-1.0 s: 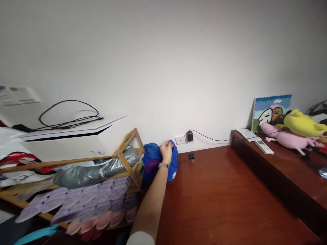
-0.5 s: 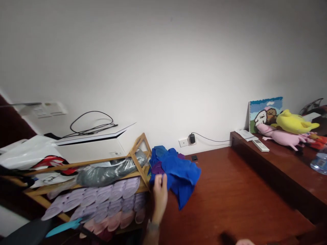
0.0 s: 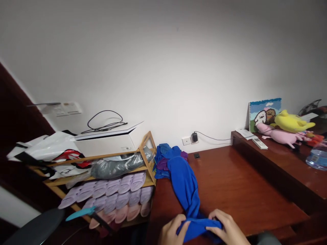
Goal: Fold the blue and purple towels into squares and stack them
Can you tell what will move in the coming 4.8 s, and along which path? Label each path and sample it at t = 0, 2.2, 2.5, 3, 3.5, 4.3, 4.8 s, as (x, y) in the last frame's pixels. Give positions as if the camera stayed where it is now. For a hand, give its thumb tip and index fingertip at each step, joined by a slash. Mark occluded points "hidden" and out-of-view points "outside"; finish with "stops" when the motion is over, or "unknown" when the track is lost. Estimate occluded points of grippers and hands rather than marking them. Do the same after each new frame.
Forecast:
blue towel: (188, 197) (219, 213) (215, 215) (212, 213) (212, 213) (212, 213) (209, 209)
left hand: (187, 222)/(189, 223) (159, 193)/(153, 196) (171, 190)/(172, 187) (171, 198)/(170, 189) (167, 194)/(165, 187) (170, 192)/(168, 184) (170, 192)/(167, 184)
right hand: (206, 225)/(207, 225) (272, 165)/(271, 167) (249, 176)/(250, 173) (237, 191)/(236, 183) (220, 186)/(218, 181) (250, 190)/(249, 182) (254, 190)/(261, 196)

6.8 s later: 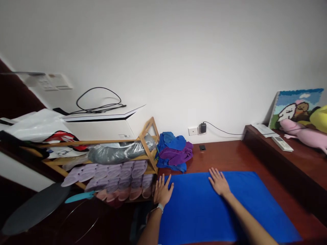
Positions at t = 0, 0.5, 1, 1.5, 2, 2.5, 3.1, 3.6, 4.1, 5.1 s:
left hand: (171, 183)/(170, 174) (171, 183)/(169, 174) (172, 180)/(172, 172) (173, 180)/(172, 172) (177, 183)/(175, 175) (173, 210)/(171, 197) (165, 211)/(165, 200) (171, 185)/(171, 176) stops
right hand: (209, 178)/(209, 169) (243, 174)/(246, 168) (186, 185)/(185, 176) (244, 174)/(246, 167) (234, 182)/(234, 173) (237, 204)/(236, 191) (264, 210)/(259, 196) (189, 189)/(188, 179) (208, 182)/(208, 172) (206, 179)/(206, 169)

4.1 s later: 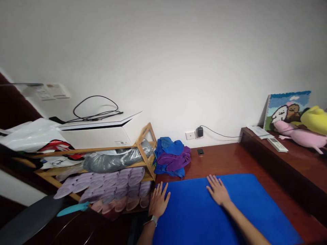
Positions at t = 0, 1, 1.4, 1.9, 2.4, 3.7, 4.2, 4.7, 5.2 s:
blue towel: (216, 208) (216, 208) (216, 208) (216, 208) (216, 208) (210, 204) (210, 210) (209, 218) (182, 222)
right hand: (207, 187)/(207, 177) (205, 184)/(204, 174) (185, 193)/(185, 182) (246, 182)/(247, 174) (267, 198)/(266, 187) (251, 176)/(252, 175) unknown

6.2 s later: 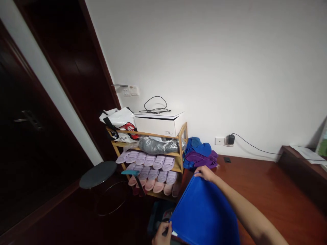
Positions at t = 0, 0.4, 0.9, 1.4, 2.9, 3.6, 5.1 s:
blue towel: (204, 212) (210, 204) (252, 209) (264, 212) (271, 206) (248, 223) (232, 215)
left hand: (171, 221)/(170, 227) (183, 189)/(182, 189) (209, 173)/(211, 172) (217, 171)/(218, 172) (222, 168)/(222, 169) (215, 176)/(214, 176) (220, 215)/(219, 204)
right hand: (193, 175)/(195, 175) (237, 173)/(237, 174) (294, 192)/(289, 194) (322, 202)/(304, 196) outside/(323, 205) (257, 184)/(254, 181) (242, 214)/(243, 202)

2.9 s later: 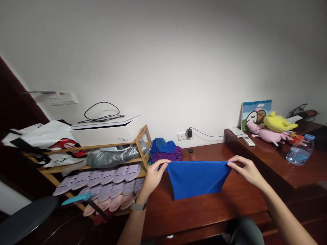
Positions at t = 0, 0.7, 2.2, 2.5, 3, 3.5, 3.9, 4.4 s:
blue towel: (198, 178) (201, 199) (193, 198) stops
left hand: (167, 163)/(169, 163) (176, 171)/(176, 172) (183, 203)/(183, 195) (198, 188)/(198, 179) (196, 180)/(195, 173) (174, 181)/(174, 174) (190, 180)/(189, 173) (186, 181)/(187, 174)
right hand: (228, 164)/(228, 165) (206, 166)/(205, 164) (201, 194)/(202, 184) (203, 192)/(205, 184) (203, 179)/(203, 171) (202, 176)/(203, 170) (199, 178)/(199, 172) (196, 178)/(196, 171)

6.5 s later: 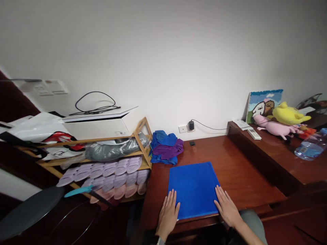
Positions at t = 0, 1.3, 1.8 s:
left hand: (178, 204)/(176, 191) (190, 172)/(188, 165) (181, 174)/(180, 166)
right hand: (214, 202)/(214, 189) (199, 170)/(200, 163) (204, 170)/(205, 163)

